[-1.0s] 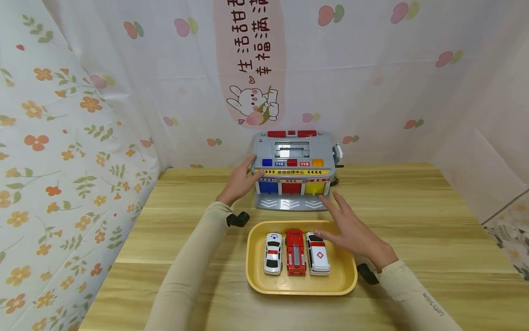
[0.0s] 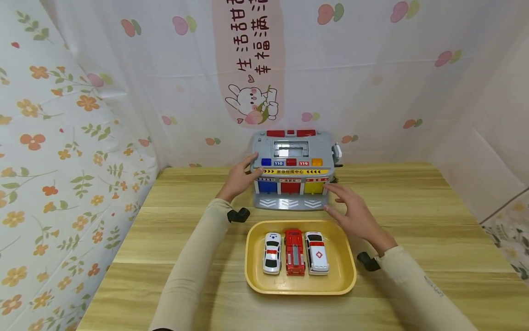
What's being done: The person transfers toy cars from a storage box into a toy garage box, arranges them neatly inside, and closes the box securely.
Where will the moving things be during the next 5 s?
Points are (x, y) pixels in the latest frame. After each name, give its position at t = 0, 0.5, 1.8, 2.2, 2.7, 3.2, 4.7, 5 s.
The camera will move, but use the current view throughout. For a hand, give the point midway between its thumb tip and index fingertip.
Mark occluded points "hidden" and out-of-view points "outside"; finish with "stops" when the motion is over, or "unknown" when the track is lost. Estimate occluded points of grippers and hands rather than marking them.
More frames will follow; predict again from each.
right hand: (328, 197) (327, 163) (321, 160) (321, 160) (322, 160) (320, 160) (319, 194) (320, 210)

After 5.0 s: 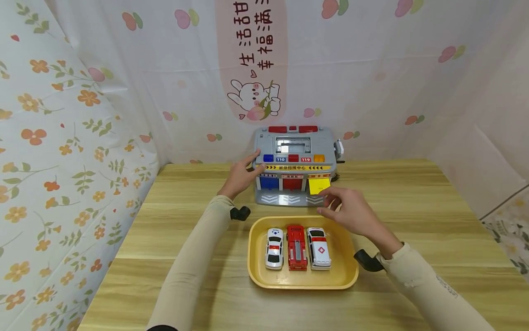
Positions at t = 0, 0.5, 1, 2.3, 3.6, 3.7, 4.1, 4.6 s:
white toy ambulance: (319, 248) (319, 248) (319, 248) (318, 249) (321, 241) (322, 237) (328, 225) (334, 217)
right hand: (322, 207) (323, 229) (324, 248) (319, 255) (323, 247) (325, 244) (333, 228) (338, 220)

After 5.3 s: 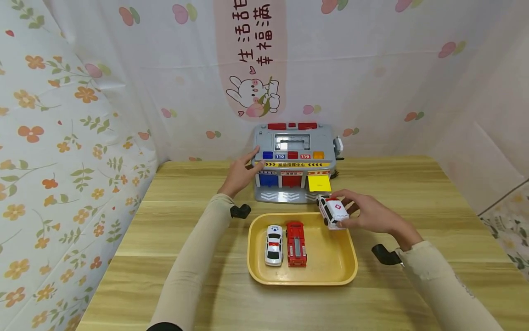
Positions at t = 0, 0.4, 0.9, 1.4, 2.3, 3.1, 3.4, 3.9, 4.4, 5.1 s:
white toy ambulance: (333, 211) (339, 211) (337, 210) (340, 202) (320, 198) (317, 195) hidden hidden hidden hidden
right hand: (337, 212) (343, 210) (342, 208) (343, 200) (322, 191) (324, 189) (324, 197) (323, 200) (327, 193) (334, 177)

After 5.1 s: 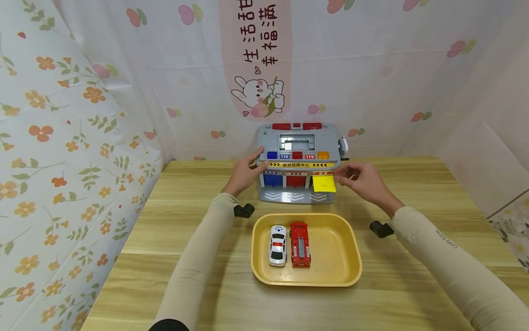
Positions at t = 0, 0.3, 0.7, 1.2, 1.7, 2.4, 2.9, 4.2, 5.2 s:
right hand: (339, 177) (333, 171) (330, 170) (325, 172) (324, 170) (324, 167) (325, 169) (316, 162) (307, 154)

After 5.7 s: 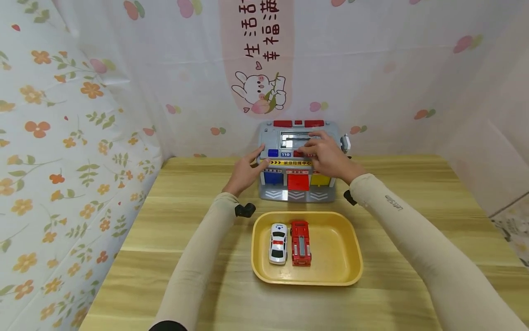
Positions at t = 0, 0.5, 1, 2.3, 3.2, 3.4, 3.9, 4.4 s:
red toy fire truck: (300, 243) (300, 243) (300, 243) (300, 243) (302, 244) (302, 244) (303, 241) (304, 216)
right hand: (308, 153) (308, 155) (306, 164) (304, 251) (302, 253) (302, 254) (304, 251) (303, 227)

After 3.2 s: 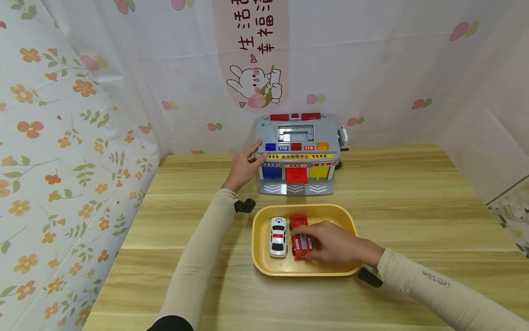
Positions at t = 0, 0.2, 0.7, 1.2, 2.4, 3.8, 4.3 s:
red toy fire truck: (301, 237) (301, 238) (302, 234) (303, 210) (299, 201) (310, 196) (315, 188)
right hand: (302, 247) (302, 247) (303, 245) (302, 221) (301, 201) (323, 195) (326, 184)

